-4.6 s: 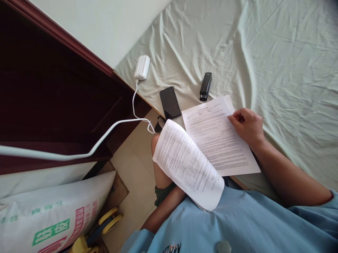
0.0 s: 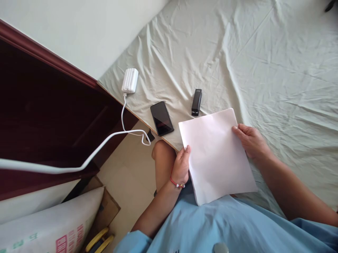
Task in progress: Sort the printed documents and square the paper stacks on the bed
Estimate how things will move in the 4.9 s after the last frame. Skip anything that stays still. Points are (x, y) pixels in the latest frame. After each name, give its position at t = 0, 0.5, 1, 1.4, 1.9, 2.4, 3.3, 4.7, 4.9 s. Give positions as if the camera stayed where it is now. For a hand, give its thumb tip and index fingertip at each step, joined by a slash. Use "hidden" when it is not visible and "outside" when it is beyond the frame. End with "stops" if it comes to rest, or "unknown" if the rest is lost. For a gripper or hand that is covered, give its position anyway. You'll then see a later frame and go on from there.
stack of white printed papers: (217, 156) (220, 148) (219, 152) (218, 153) (221, 158) (221, 160) (212, 157) stops
black stapler: (196, 102) (196, 102) (196, 102) (192, 104) (190, 110) stops
left hand: (192, 146)/(195, 146) (194, 133)/(191, 140) (199, 136)/(195, 140) (195, 140)/(194, 144) (194, 144)/(196, 148) (193, 144)/(194, 151) (182, 156)/(184, 157) (196, 178)/(203, 186) (197, 178)/(203, 186)

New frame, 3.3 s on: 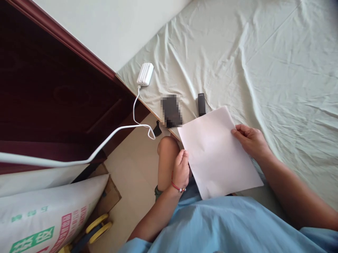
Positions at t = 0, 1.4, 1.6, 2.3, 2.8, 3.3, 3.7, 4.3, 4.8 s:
left hand: (188, 149)/(190, 151) (200, 172)/(206, 183) (201, 172)/(206, 182) (201, 173)/(202, 186) stops

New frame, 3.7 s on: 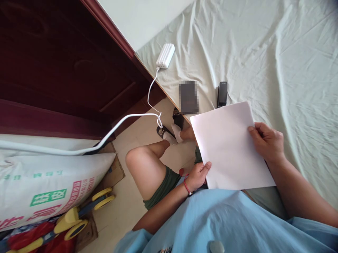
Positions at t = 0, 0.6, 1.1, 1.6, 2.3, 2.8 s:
left hand: (212, 162)/(210, 175) (212, 162)/(210, 176) (213, 162)/(212, 176) (213, 161)/(217, 172) (215, 160)/(218, 160) (214, 158)/(220, 163)

